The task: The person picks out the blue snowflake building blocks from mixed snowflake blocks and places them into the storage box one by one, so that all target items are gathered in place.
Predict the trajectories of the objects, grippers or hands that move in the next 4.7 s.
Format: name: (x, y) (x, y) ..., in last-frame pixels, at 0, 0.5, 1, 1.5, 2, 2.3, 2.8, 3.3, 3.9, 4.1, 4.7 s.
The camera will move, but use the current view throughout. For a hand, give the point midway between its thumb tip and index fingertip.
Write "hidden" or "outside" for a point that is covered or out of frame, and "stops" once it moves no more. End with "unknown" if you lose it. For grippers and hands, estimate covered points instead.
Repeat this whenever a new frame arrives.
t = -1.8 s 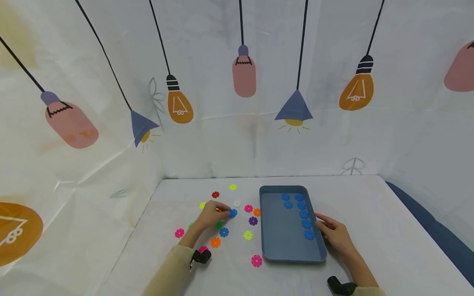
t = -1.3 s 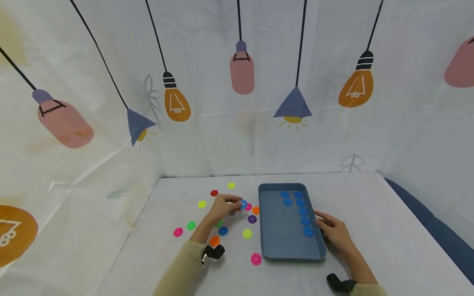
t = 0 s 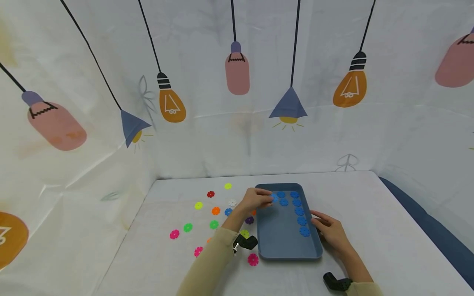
blue snowflake block: (275, 198) (282, 203) (285, 207) (286, 211) stops
left hand: (274, 199) (281, 204) (285, 207) (287, 211) (286, 211) (286, 211) (282, 201) (260, 198) (235, 213) (232, 217) (222, 229)

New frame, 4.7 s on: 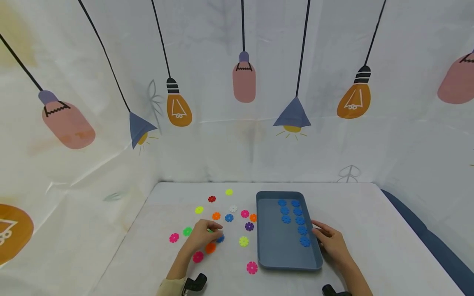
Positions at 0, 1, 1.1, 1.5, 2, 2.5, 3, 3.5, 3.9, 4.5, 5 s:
blue snowflake block: (220, 238) (220, 237) (220, 238) (221, 238) (225, 236) (227, 235) (231, 231) (240, 226) (249, 222) (259, 219) (268, 218)
left hand: (222, 234) (220, 242) (220, 242) (221, 240) (224, 236) (226, 234) (231, 231) (241, 225) (249, 221) (259, 218) (267, 216)

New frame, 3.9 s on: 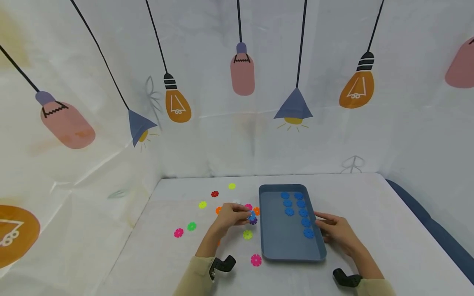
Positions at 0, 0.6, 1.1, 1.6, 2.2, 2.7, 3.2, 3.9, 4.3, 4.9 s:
blue snowflake block: (252, 216) (262, 213) (270, 212) (278, 213) (286, 213) (290, 214) (290, 215) (291, 218) stops
left hand: (252, 215) (261, 212) (270, 210) (278, 212) (286, 212) (289, 213) (290, 213) (291, 217) (291, 220) (291, 222)

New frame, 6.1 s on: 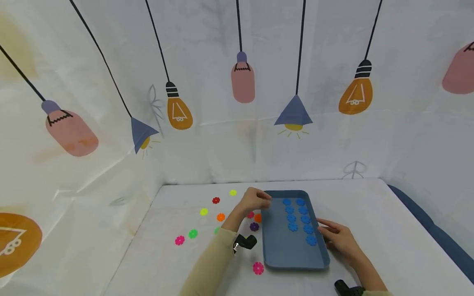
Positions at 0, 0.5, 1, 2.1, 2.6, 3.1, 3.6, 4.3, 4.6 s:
blue snowflake block: (234, 218) (234, 218) (234, 218) (234, 217) (238, 216) (246, 212) (256, 213) (269, 217) (277, 219)
left hand: (272, 204) (250, 205) (239, 212) (236, 221) (241, 218) (249, 215) (259, 215) (272, 218) (280, 219)

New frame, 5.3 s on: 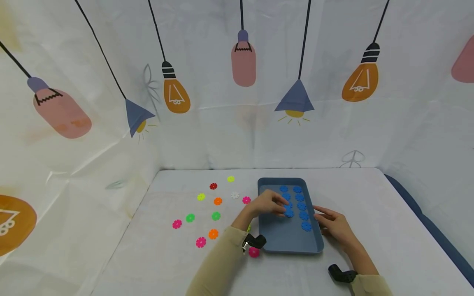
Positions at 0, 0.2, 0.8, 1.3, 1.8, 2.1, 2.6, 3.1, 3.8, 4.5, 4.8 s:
blue snowflake block: (287, 210) (289, 211) (292, 216) (292, 219) (291, 221) stops
left hand: (289, 210) (291, 212) (294, 215) (293, 220) (293, 221) (292, 222) (293, 223) (292, 222) (292, 230) (290, 229) (290, 226)

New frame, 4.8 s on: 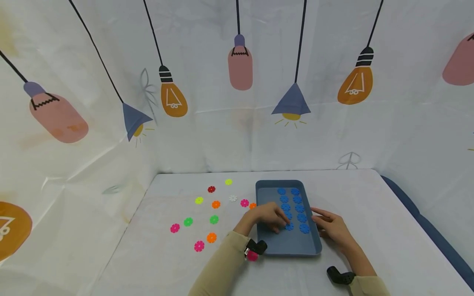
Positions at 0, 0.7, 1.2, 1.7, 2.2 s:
left hand: (289, 228) (277, 212) (253, 214) (223, 218) (194, 215)
right hand: (315, 214) (315, 215) (317, 216) (334, 206) (357, 197)

